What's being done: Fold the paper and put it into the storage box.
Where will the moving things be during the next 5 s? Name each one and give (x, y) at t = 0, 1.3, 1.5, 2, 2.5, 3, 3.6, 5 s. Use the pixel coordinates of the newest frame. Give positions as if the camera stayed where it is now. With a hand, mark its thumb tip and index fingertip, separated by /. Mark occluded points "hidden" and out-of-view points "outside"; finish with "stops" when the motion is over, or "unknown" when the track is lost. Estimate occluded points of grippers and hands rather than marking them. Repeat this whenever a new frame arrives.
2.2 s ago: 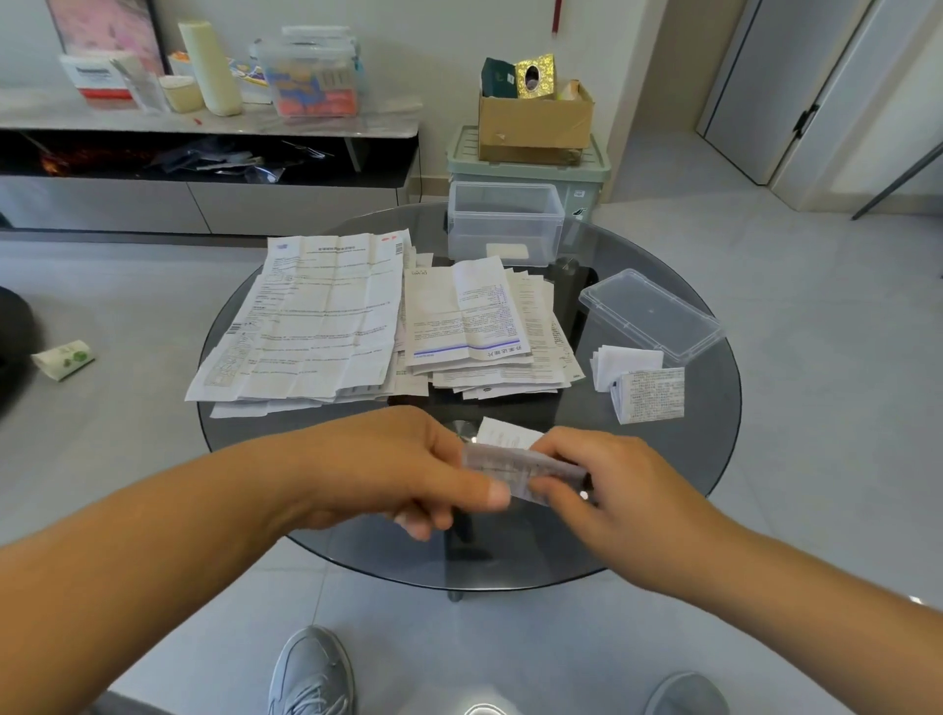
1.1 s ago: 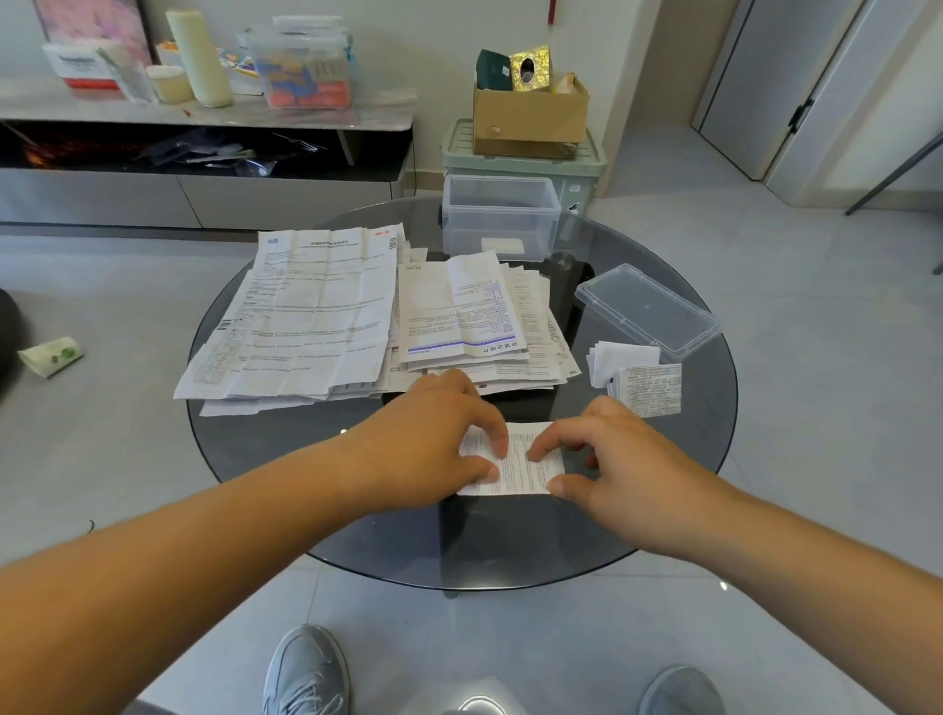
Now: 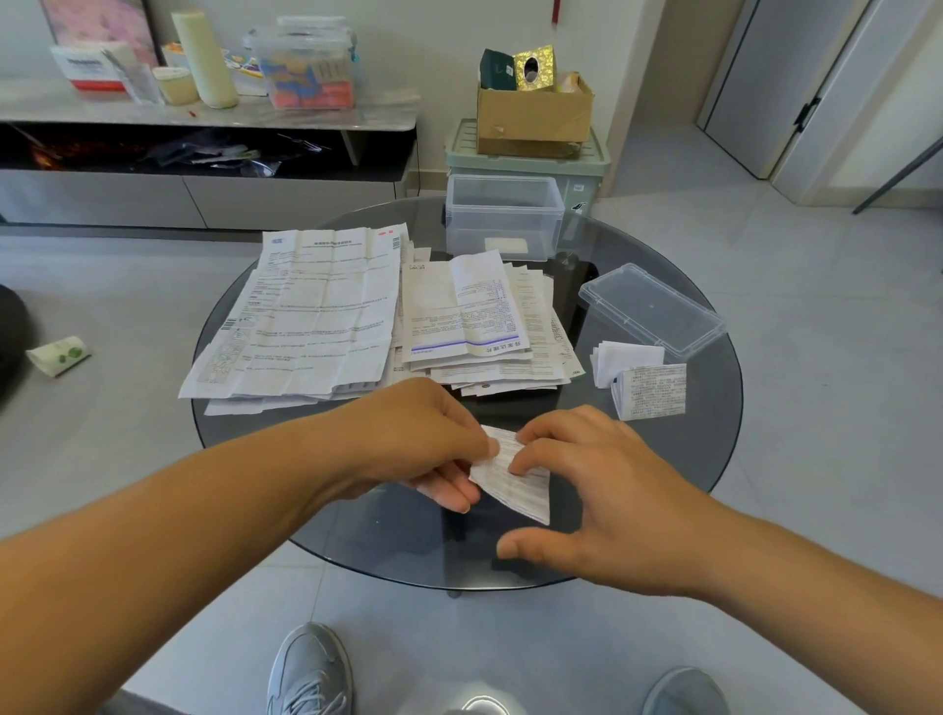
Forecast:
white leaflet with round blue logo: (513, 475) (516, 451) (517, 452) (517, 447) (519, 444) (582, 428) (647, 393) (569, 261)
bunch of small folded leaflets: (639, 379) (639, 379) (639, 379) (639, 379) (639, 379) (639, 379) (641, 367) (578, 249)
left hand: (497, 451)/(495, 462) (504, 470)/(461, 459) (489, 466)/(461, 458) (503, 470)/(459, 436) (514, 452)/(504, 433) (584, 439)/(578, 374) (643, 412)/(626, 367) (544, 252)/(569, 240)
right hand: (494, 549)/(494, 462) (521, 471)/(531, 421) (528, 473)/(531, 421) (520, 470)/(526, 417) (510, 472)/(529, 428) (587, 430)/(592, 432) (640, 408)/(653, 383) (561, 264)/(566, 254)

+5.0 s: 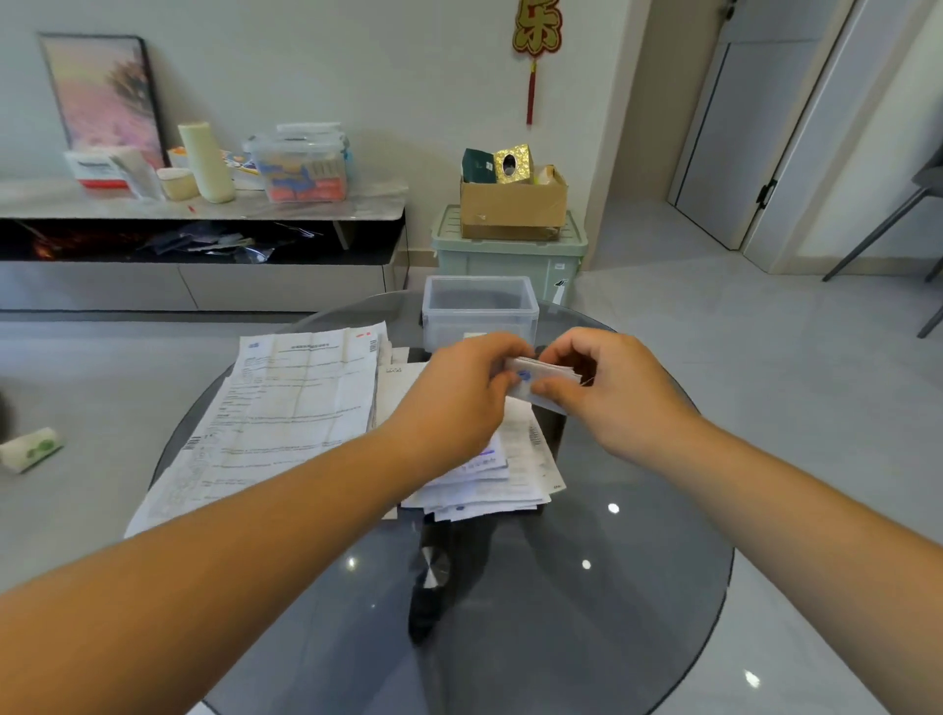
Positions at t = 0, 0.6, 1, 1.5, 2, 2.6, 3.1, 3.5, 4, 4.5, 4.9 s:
white leaflet with round blue logo: (539, 380) (465, 281) (480, 334) (474, 341) (464, 340) stops
bunch of small folded leaflets: (545, 373) (463, 273) (478, 328) (474, 333) (464, 332) stops
white leaflet with blue stripe: (469, 454) (469, 454) (469, 454) (469, 454) (469, 454) (469, 454) (469, 454) (469, 454) (446, 417) (470, 577) (477, 569)
left hand: (513, 370)/(539, 357) (454, 276)/(459, 272) (453, 299)/(448, 282) (459, 309)/(450, 292) (460, 311)/(450, 291) (462, 321)/(451, 272) (448, 333)/(421, 257) (447, 466)/(445, 413) (436, 439)/(445, 437) (472, 654)/(446, 602) (461, 616)/(428, 523)
right hand: (532, 382)/(535, 373) (467, 273)/(462, 273) (461, 312)/(458, 313) (432, 264)/(442, 316) (427, 263)/(443, 314) (427, 261)/(439, 315) (447, 233)/(449, 281) (471, 417)/(471, 419) (477, 456)/(473, 425) (519, 612)/(515, 633) (507, 580)/(530, 508)

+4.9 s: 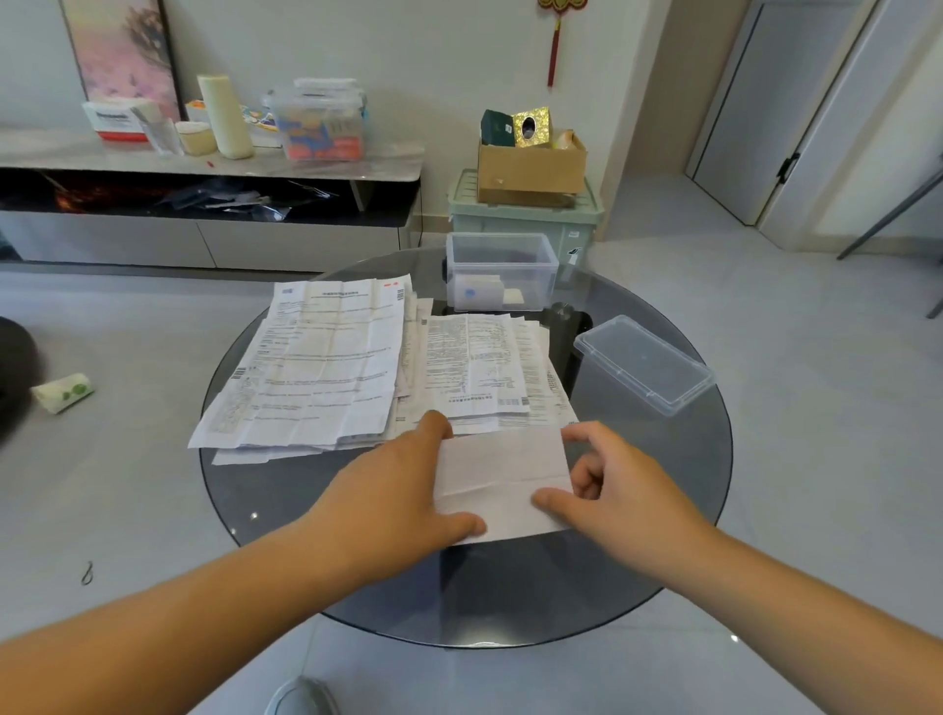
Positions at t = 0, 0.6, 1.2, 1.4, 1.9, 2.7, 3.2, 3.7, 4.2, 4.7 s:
white leaflet with blue stripe: (502, 482) (501, 503) (498, 519) (498, 524) (512, 505) (539, 511) (529, 525) (524, 537) (537, 529) (537, 507)
left hand: (489, 518)/(460, 442) (496, 543)/(460, 454) (503, 570)/(465, 471) (498, 508)/(462, 488) (511, 555)/(493, 559) (525, 524)/(494, 468) (525, 553)/(510, 480) (530, 549)/(507, 498) (512, 508)/(531, 490) (530, 515)/(515, 514)
right hand: (529, 492)/(550, 434) (527, 521)/(562, 436) (505, 568)/(504, 543) (495, 623)/(500, 540) (520, 522)/(535, 540) (528, 543)/(543, 468) (558, 552)/(542, 480) (544, 547)/(514, 494) (511, 604)/(500, 505) (540, 520)/(548, 532)

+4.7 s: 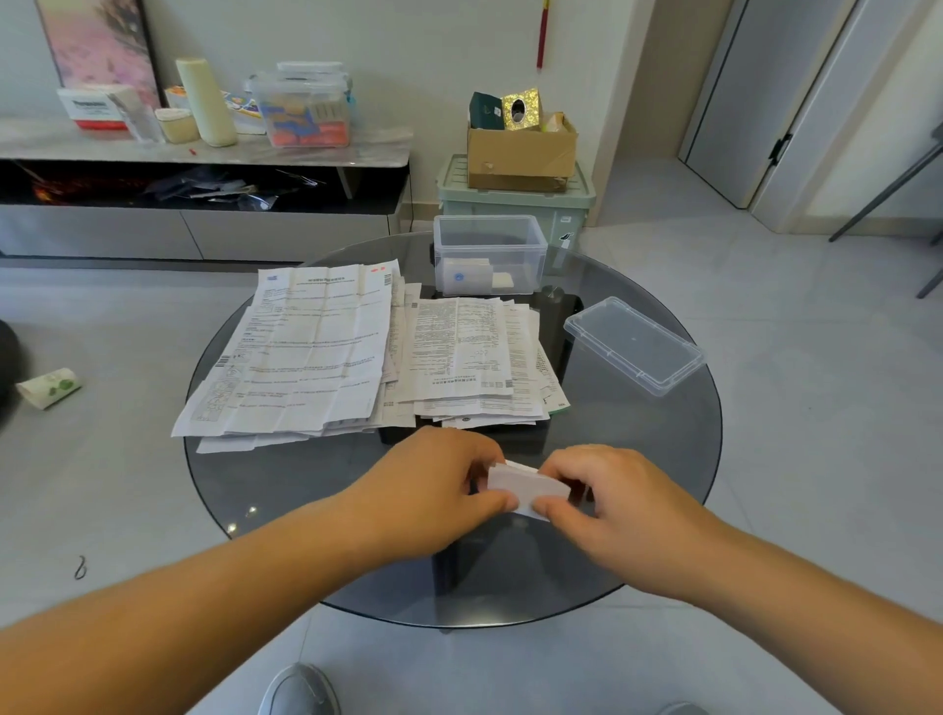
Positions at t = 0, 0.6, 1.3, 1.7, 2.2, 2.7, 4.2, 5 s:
white leaflet with blue stripe: (526, 488) (521, 477) (521, 482) (519, 483) (529, 453) (502, 186) (479, 239) (476, 251)
left hand: (519, 496)/(504, 495) (533, 496)/(494, 446) (516, 497)/(498, 450) (518, 498)/(508, 444) (527, 473)/(508, 427) (476, 270)/(477, 215) (472, 277)/(468, 256) (475, 270)/(472, 245)
right hand: (529, 500)/(537, 512) (523, 510)/(550, 469) (539, 515)/(557, 469) (537, 488)/(560, 470) (517, 450)/(527, 458) (512, 181)/(501, 197) (482, 234)/(471, 245) (471, 224)/(472, 256)

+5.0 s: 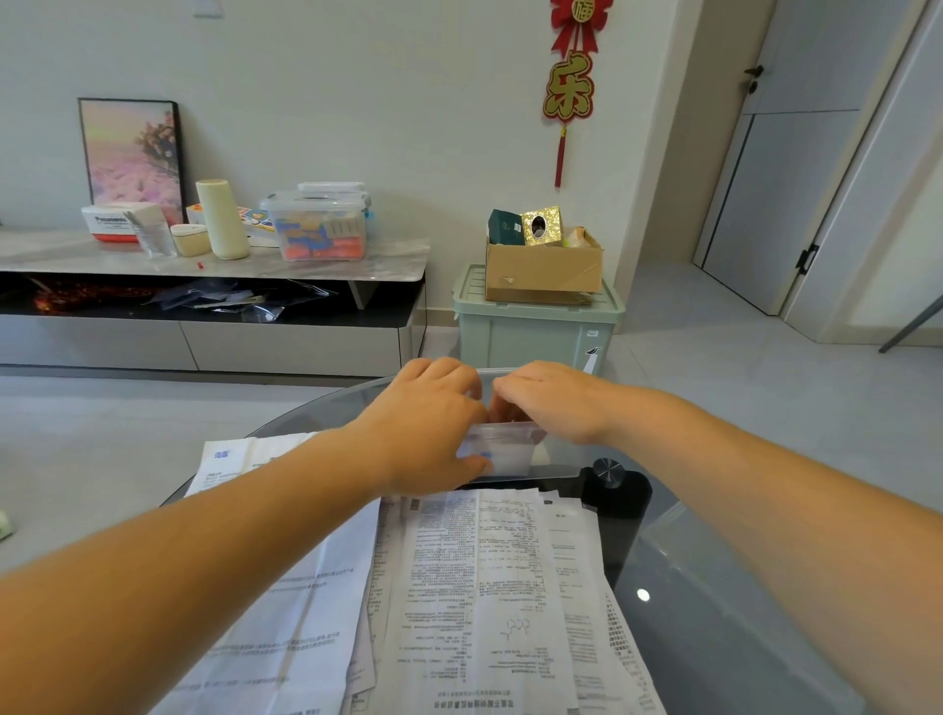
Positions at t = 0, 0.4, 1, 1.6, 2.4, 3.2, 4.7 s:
white leaflet with blue stripe: (505, 435) (499, 434) (493, 420) stops
white leaflet with dense black text: (480, 607) (480, 607) (480, 607) (480, 607) (480, 607) outside outside
left hand: (503, 454)/(498, 409) (500, 459)/(489, 419) (504, 462)/(484, 396) (485, 466)/(467, 403) (496, 455)/(491, 394) outside/(515, 691) outside
right hand: (497, 389)/(498, 429) (488, 386)/(489, 424) (521, 357)/(507, 389) (525, 373)/(520, 396) (498, 356)/(494, 388) outside outside

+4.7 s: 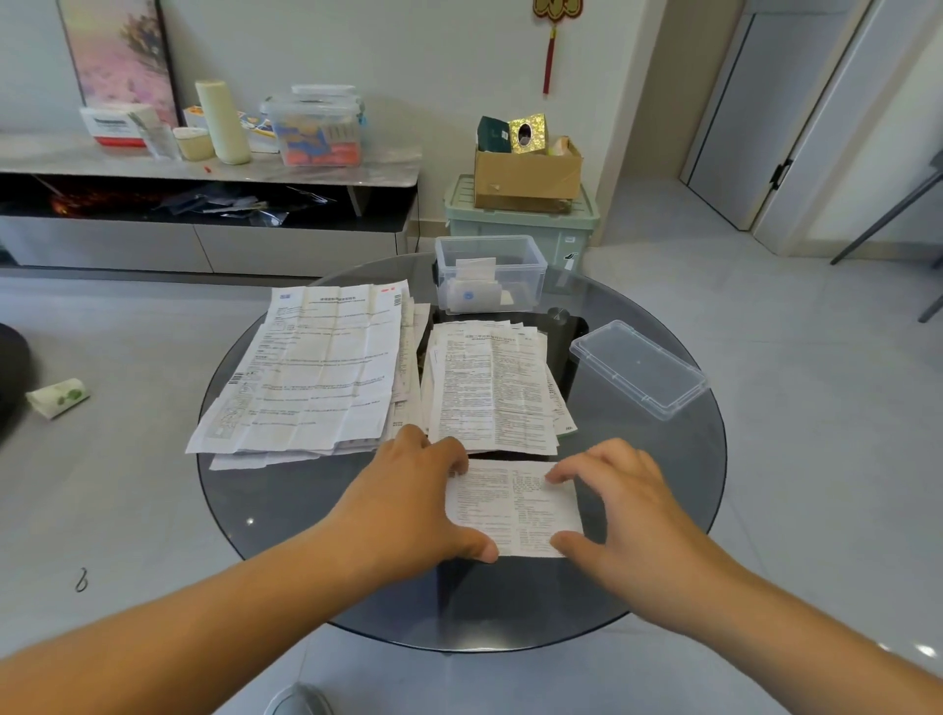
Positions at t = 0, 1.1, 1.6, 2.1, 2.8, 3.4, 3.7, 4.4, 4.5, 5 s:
white leaflet with dense black text: (513, 507) (525, 506) (525, 511) (524, 520) (525, 530) (525, 512) (516, 506) (517, 513) (518, 517) (513, 533)
left hand: (504, 548)/(475, 453) (513, 520)/(519, 528) (519, 521)/(461, 521) (523, 538)/(504, 478) (539, 530)/(514, 492) (544, 533)/(505, 552) (517, 520)/(476, 525) (512, 519)/(487, 479) (522, 526)/(511, 468) (535, 556)/(516, 510)
right hand: (546, 531)/(539, 471) (525, 548)/(519, 529) (522, 527)/(549, 462) (547, 544)/(539, 466) (526, 544)/(519, 467) (517, 533)/(537, 544) (519, 508)/(559, 524) (526, 512)/(531, 481) (528, 520)/(529, 489) (527, 552)/(499, 495)

